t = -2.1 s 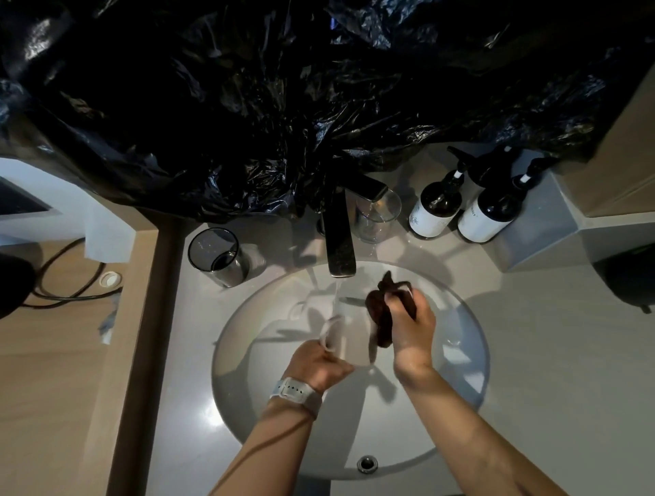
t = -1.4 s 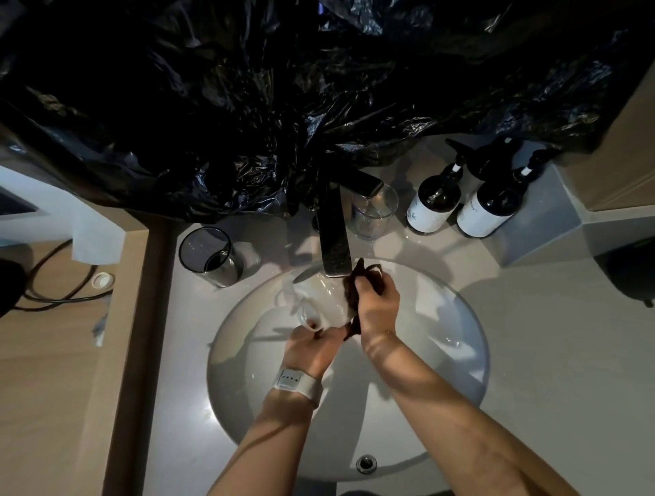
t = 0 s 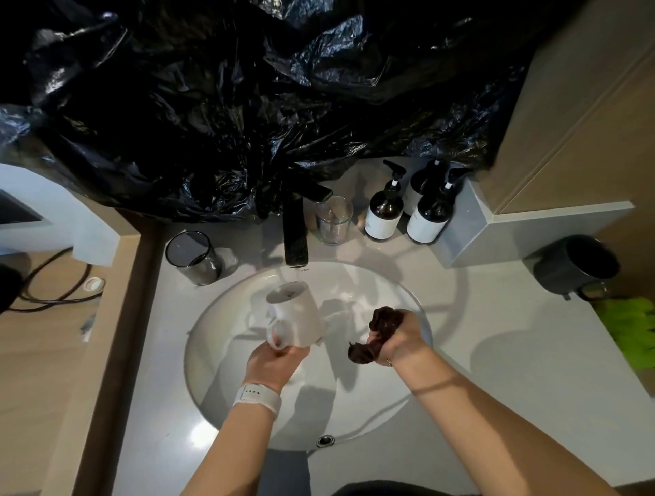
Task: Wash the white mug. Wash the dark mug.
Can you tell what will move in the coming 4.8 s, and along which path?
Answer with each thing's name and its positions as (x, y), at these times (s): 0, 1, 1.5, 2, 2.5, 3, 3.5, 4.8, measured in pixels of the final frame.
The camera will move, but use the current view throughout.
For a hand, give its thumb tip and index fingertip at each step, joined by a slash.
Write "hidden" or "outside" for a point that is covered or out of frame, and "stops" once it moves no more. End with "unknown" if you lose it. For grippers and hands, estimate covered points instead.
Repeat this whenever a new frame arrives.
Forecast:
white mug: (294, 314) (420, 244) stops
dark mug: (575, 267) (575, 267) (575, 267) (575, 267) (559, 265) (543, 282) (419, 296) (309, 293)
dark brown cloth: (377, 333) (468, 332) (509, 341) outside outside outside (520, 341) (331, 321)
left hand: (307, 343)/(293, 347) (420, 262)/(423, 256) (437, 278)/(447, 265) (561, 323)/(578, 315) (638, 288)/(622, 307) (567, 294)/(581, 312) (420, 315)/(420, 324) (273, 296)/(280, 297)
right hand: (390, 328)/(397, 327) (469, 305)/(456, 302) (503, 324)/(504, 308) (633, 335)/(638, 313) outside outside (504, 329)/(507, 310) (319, 288)/(333, 302)

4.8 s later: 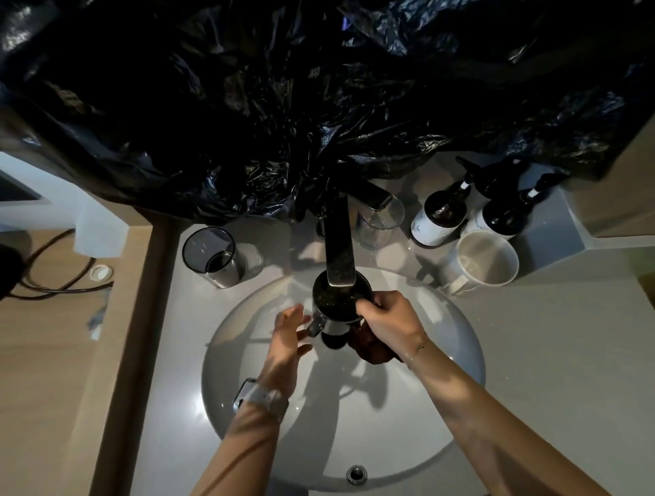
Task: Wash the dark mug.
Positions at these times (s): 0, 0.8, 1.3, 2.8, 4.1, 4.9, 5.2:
dark mug: (340, 300) (342, 307) (319, 321) (344, 301) (351, 313) (334, 321) (337, 315)
dark brown cloth: (372, 345) (381, 353) (413, 396) (373, 344) (351, 321) (344, 341) (350, 331)
left hand: (303, 307)/(311, 307) (332, 292)/(357, 303) (308, 286)/(301, 290) (326, 307)/(322, 326) (340, 317)/(335, 338) (324, 318)/(314, 339) (325, 311)/(315, 336)
right hand: (358, 303)/(375, 322) (360, 308)/(358, 321) (401, 351)/(395, 361) (359, 307)/(362, 321) (344, 326)/(340, 317) (329, 316)/(328, 322) (343, 304)/(343, 307)

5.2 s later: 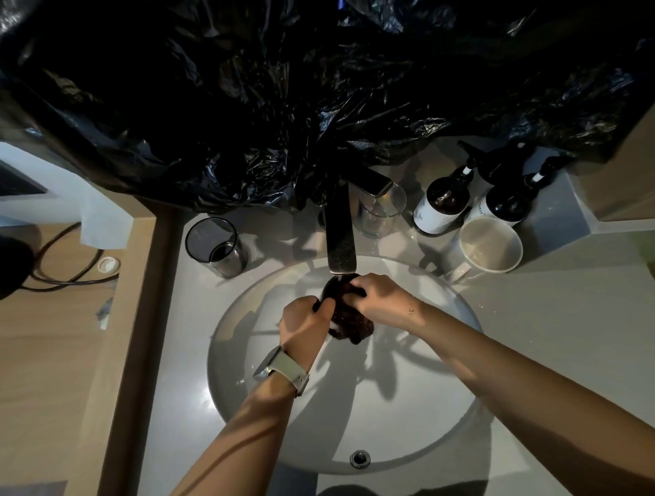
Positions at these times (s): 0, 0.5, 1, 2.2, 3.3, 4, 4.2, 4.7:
dark mug: (340, 304) (347, 309) (334, 308) (311, 302) (351, 302) (328, 302) (323, 301) (329, 308)
dark brown cloth: (353, 319) (392, 304) (360, 303) (349, 327) (373, 307) (352, 324) (353, 331) (368, 324)
left hand: (327, 299)/(318, 324) (329, 312)/(326, 338) (321, 309)/(313, 332) (302, 305)/(294, 336) (338, 305)/(331, 331) (329, 290)/(313, 290) (311, 296)/(301, 267) (320, 279)/(337, 291)
right hand: (345, 293)/(346, 296) (402, 278)/(407, 292) (352, 288)/(360, 275) (360, 329)/(357, 307) (363, 296)/(372, 267) (348, 302)/(345, 301) (338, 300)/(328, 308) (342, 299)/(348, 295)

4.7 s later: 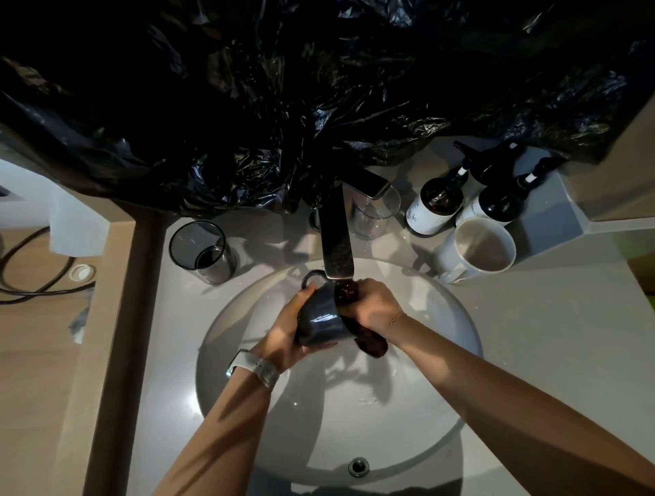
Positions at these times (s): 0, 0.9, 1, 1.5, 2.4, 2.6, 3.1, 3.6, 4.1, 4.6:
dark mug: (323, 313) (318, 316) (319, 323) (323, 317) (326, 318) (331, 317) (331, 314) (325, 305) (343, 310) (334, 307)
dark brown cloth: (363, 327) (363, 332) (355, 322) (355, 337) (369, 314) (366, 299) (355, 299) (364, 320) (374, 363) (368, 358)
left hand: (313, 284)/(331, 295) (318, 285)/(324, 300) (320, 293)/(330, 314) (311, 291)/(326, 301) (329, 289)/(331, 293) (327, 282)/(344, 295) (323, 281)/(342, 291) (308, 276)/(332, 288) (330, 281)/(332, 287) (304, 288)/(326, 290)
right hand: (336, 303)/(342, 299) (327, 306)/(338, 311) (331, 313)/(334, 300) (340, 320)/(336, 329) (343, 288)/(341, 299) (357, 270)/(356, 267) (336, 285)/(335, 276) (352, 299)/(352, 298) (344, 327)/(351, 294) (355, 298)/(347, 320)

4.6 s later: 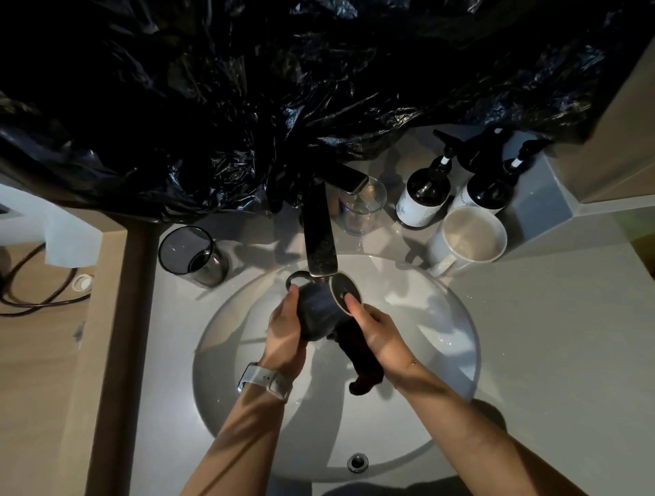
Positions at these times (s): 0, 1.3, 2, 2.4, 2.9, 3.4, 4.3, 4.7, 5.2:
dark mug: (325, 305) (315, 324) (327, 318) (305, 303) (318, 299) (313, 318) (318, 317) (306, 319) (301, 304)
dark brown cloth: (360, 354) (345, 315) (370, 316) (355, 326) (371, 319) (343, 323) (373, 294) (354, 293) (342, 288)
left hand: (295, 287)/(318, 288) (293, 302)/(310, 314) (324, 282)/(325, 290) (284, 276)/(285, 281) (295, 273)/(329, 278) (303, 295)/(331, 294) (303, 293)/(321, 295) (294, 295)/(316, 299) (275, 285)/(308, 283)
right hand: (344, 295)/(340, 317) (331, 298)/(329, 281) (330, 286)/(336, 287) (330, 278)/(329, 284) (353, 300)/(367, 287) (333, 316)/(329, 299) (382, 278)/(391, 271) (349, 312)/(357, 312) (325, 289)/(326, 282)

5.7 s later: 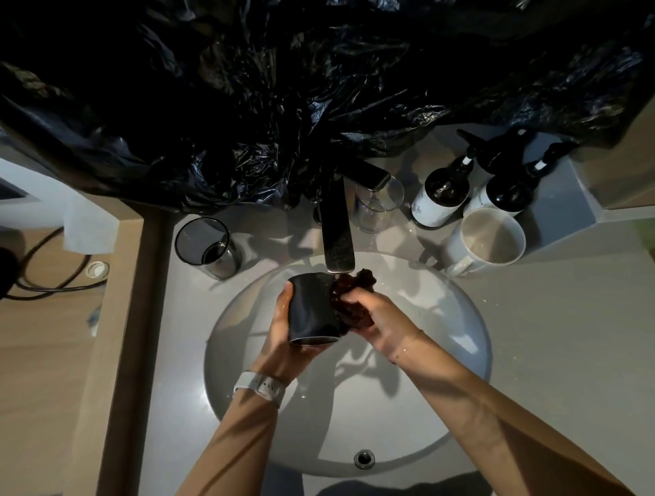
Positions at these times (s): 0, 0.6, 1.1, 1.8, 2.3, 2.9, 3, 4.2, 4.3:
dark mug: (314, 308) (325, 301) (336, 293) (333, 312) (328, 312) (321, 314) (325, 314) (328, 302) (333, 304)
dark brown cloth: (352, 298) (360, 323) (428, 336) (366, 295) (349, 302) (363, 317) (371, 323) (365, 318) (371, 307)
left hand: (297, 280)/(329, 289) (302, 287)/(352, 300) (325, 277)/(343, 291) (317, 288)/(344, 297) (312, 287)/(330, 296) (308, 290)/(305, 295) (311, 287)/(311, 296) (324, 270)/(322, 280) (331, 278)/(320, 280)
right hand: (340, 297)/(334, 295) (342, 326)/(349, 320) (418, 339)/(429, 314) (365, 297)/(363, 276) (333, 302)/(323, 298) (352, 321)/(350, 299) (361, 329)/(358, 304) (335, 305)/(337, 301) (343, 281)/(335, 295)

